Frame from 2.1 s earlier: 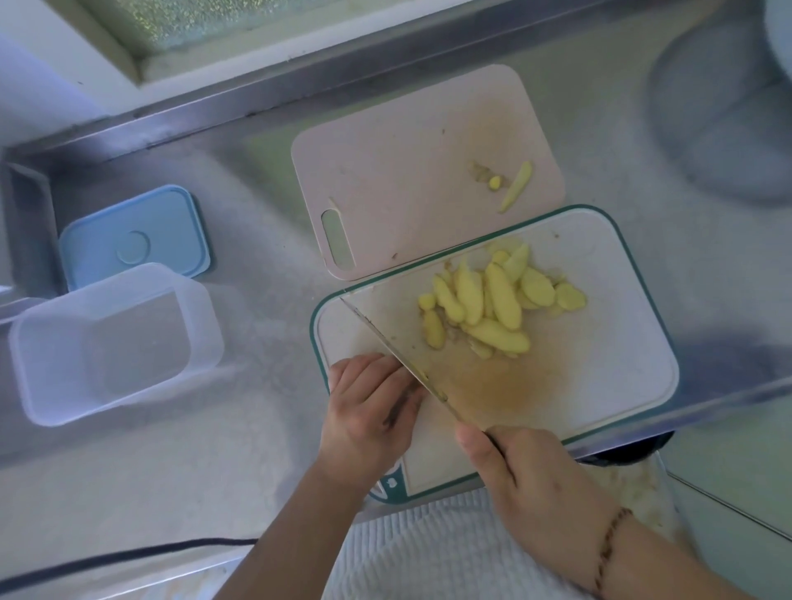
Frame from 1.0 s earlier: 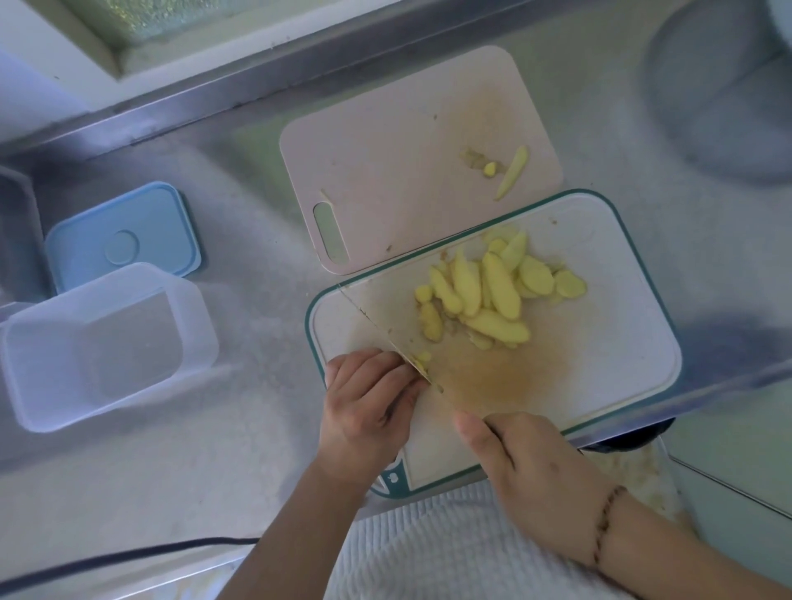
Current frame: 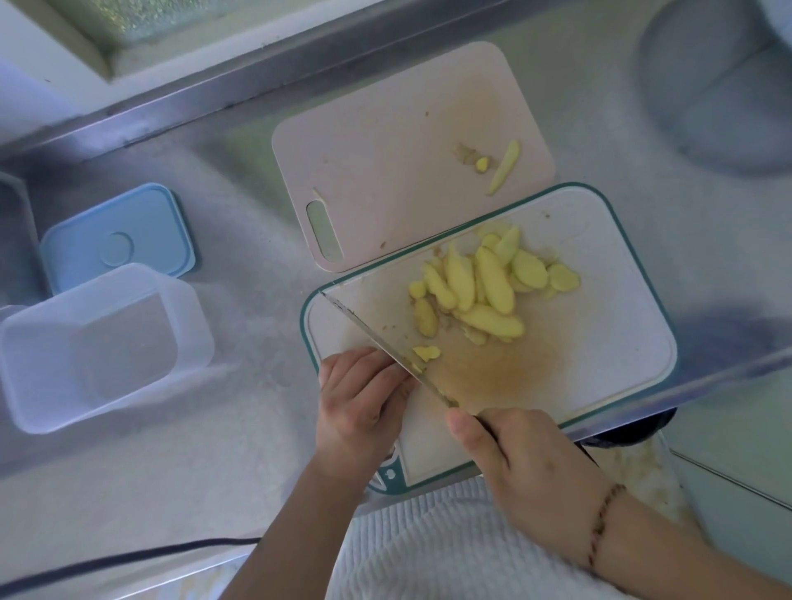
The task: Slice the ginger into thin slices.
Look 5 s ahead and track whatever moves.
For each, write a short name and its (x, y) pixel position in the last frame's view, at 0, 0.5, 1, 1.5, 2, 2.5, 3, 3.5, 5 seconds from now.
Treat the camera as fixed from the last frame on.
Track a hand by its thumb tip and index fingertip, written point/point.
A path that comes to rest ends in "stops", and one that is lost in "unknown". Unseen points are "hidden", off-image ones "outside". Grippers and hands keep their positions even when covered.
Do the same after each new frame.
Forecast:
steel cleaver with black handle: (418, 375) (409, 346) (416, 375) (413, 372) (410, 369) (403, 361) (406, 313) (452, 310) (457, 341)
small ginger piece: (415, 369) (419, 365) (415, 363) (415, 363) (416, 361) (415, 361) (417, 359) (434, 352) (386, 315)
left hand: (400, 360)/(400, 366) (408, 364)/(401, 369) (404, 363)/(401, 369) (403, 364)/(401, 369) (400, 362)/(401, 370) (405, 366)/(403, 369) (415, 368)/(406, 366) (436, 357)/(422, 346) (380, 382)/(370, 383)
right hand: (455, 417)/(495, 466) (437, 374)/(491, 426) (451, 411)/(498, 460) (450, 411)/(496, 460) (445, 408)/(488, 454) (431, 392)/(476, 439) (438, 321)/(477, 397) (482, 310)/(507, 387) (508, 381)/(567, 411)

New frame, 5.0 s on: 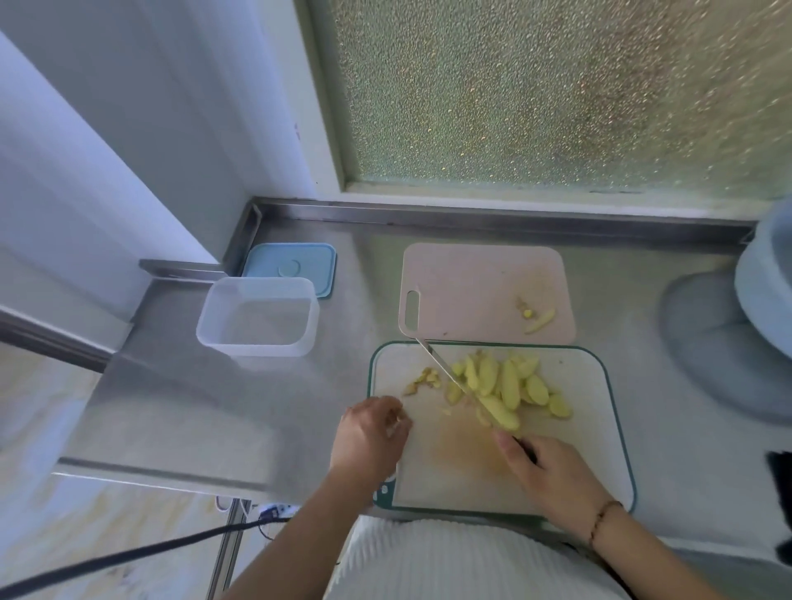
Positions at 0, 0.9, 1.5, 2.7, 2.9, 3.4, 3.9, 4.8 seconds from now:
steel cleaver with black handle: (473, 396) (454, 442) (450, 420) (490, 404) (471, 416) (443, 398) (534, 371) (600, 366)
small ginger offcut: hidden (405, 406) (405, 406) (407, 400) (411, 404) (422, 402) (456, 342) (522, 311)
left hand: (407, 417)/(400, 415) (416, 443)/(428, 429) (416, 446)/(421, 435) (402, 408)/(401, 391) (411, 412)/(408, 401) (415, 406)/(427, 411) (453, 349)/(459, 356) (408, 369)/(425, 355)
right hand: (495, 432)/(527, 473) (477, 457)/(516, 498) (476, 420)/(520, 454) (521, 418)/(551, 458) (502, 427)/(533, 466) (469, 409)/(502, 453) (564, 389)/(579, 448) (635, 386)/(633, 442)

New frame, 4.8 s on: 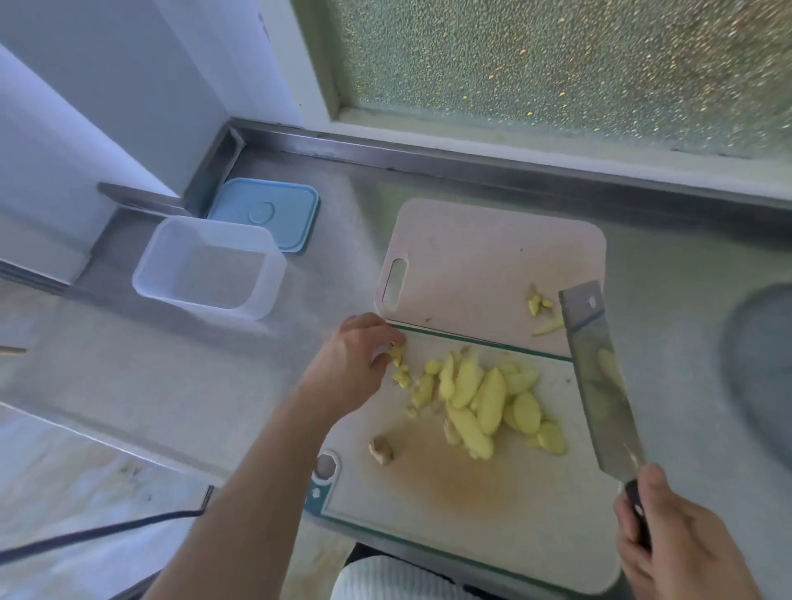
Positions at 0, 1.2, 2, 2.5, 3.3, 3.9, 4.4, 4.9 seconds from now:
steel cleaver with black handle: (611, 421) (487, 430) (400, 468) (398, 463) (394, 460) (389, 458) (388, 456) (381, 453)
small ginger piece: (398, 364) (405, 379) stops
left hand: (375, 355)/(398, 343) (371, 369)/(397, 353) (380, 448)/(380, 438) (380, 445)/(378, 437) (378, 446)/(377, 439) (377, 447)/(374, 439) (374, 447)/(373, 442) (365, 443)/(372, 442)
right hand: (655, 480)/(635, 532) (504, 484)/(534, 543) (419, 492)/(461, 549) (420, 489)/(466, 545) (413, 487)/(459, 538) (412, 500)/(461, 558) (411, 496)/(460, 552) (401, 486)/(449, 545)

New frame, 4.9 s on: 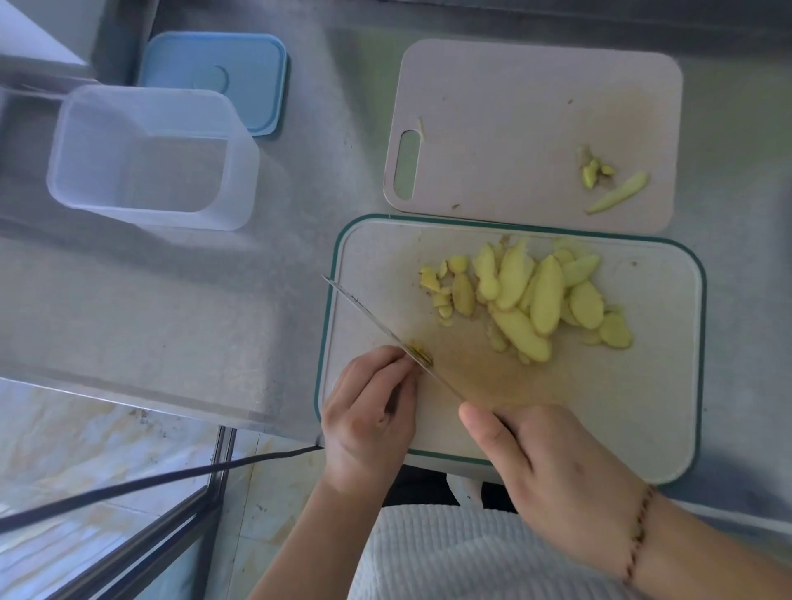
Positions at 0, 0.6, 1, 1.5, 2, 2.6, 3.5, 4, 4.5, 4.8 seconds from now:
steel cleaver with black handle: (428, 370) (425, 368) (407, 346) (415, 362) (408, 350) (401, 347) (421, 363) (418, 365) (419, 363) (433, 353)
right hand: (465, 405)/(523, 462) (467, 414)/(521, 467) (442, 387)/(499, 438) (453, 405)/(513, 459) (442, 388)/(510, 441) (430, 384)/(487, 436) (458, 402)/(522, 454) (460, 411)/(524, 458) (463, 403)/(528, 450) (470, 387)/(535, 436)

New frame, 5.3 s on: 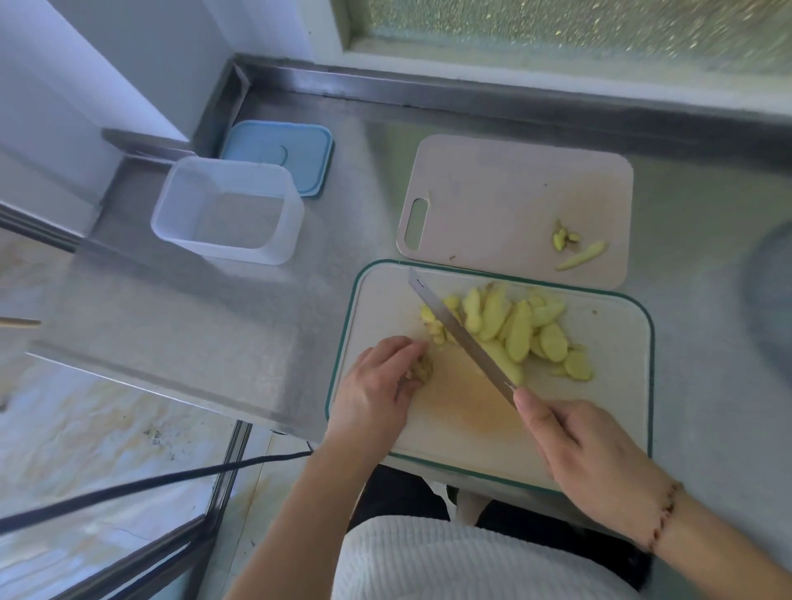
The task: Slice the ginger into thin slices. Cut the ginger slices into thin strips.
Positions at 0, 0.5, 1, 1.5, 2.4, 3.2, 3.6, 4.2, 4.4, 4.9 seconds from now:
steel cleaver with black handle: (485, 360) (643, 374) (747, 417) (739, 411) (702, 400) (747, 428) (760, 434) (750, 432) (750, 436) (678, 465)
brown-skinned ginger knob: (421, 367) (407, 322) (405, 310) stops
oval ginger slice: (553, 343) (553, 343) hidden hidden hidden hidden (584, 382) (572, 407) (586, 412) (584, 416)
left hand: (406, 379)/(420, 345) (398, 331)/(400, 321) (606, 359)/(602, 332) (562, 355)/(582, 359) (540, 341)/(548, 308) (554, 339)/(567, 328) (589, 368)/(601, 365) (543, 422)/(537, 402) (570, 385)/(568, 386) (576, 396)/(549, 392)
right hand: (521, 395)/(557, 453) (694, 423)/(696, 492) (779, 460)/(758, 565) (788, 466)/(739, 552) (727, 443)/(701, 521) (775, 486)/(742, 558) outside/(763, 566) (788, 476)/(743, 548) (791, 482)/(751, 551) (697, 498)/outside

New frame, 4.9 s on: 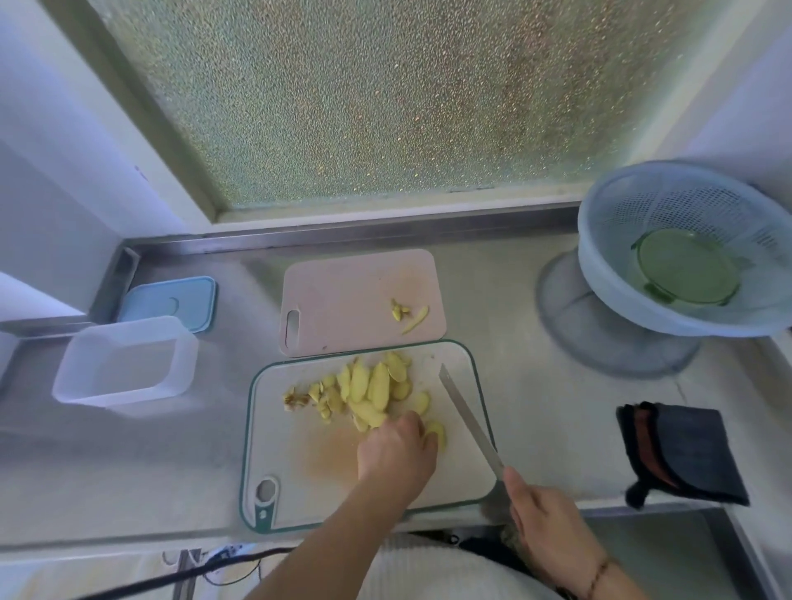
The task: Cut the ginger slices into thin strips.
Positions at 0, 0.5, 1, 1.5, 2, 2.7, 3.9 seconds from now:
steel cleaver with black handle: (486, 445) (441, 466) (455, 472) (476, 454) (447, 457) (427, 460) (437, 443)
oval ginger slice: (436, 435) (423, 455) (434, 462) (436, 458) (437, 454) (422, 446) (433, 440)
left hand: (428, 423)/(414, 427) (414, 440)/(398, 456) (435, 462)/(431, 457) (443, 437)/(448, 433) (429, 464)/(430, 458) (407, 458)/(421, 455) (425, 451)/(428, 444)
right hand: (503, 464)/(524, 536) (455, 489)/(470, 551) (472, 501)/(478, 563) (487, 473)/(503, 534) (459, 482)/(441, 531) (437, 492)/(425, 513) (442, 465)/(438, 518)

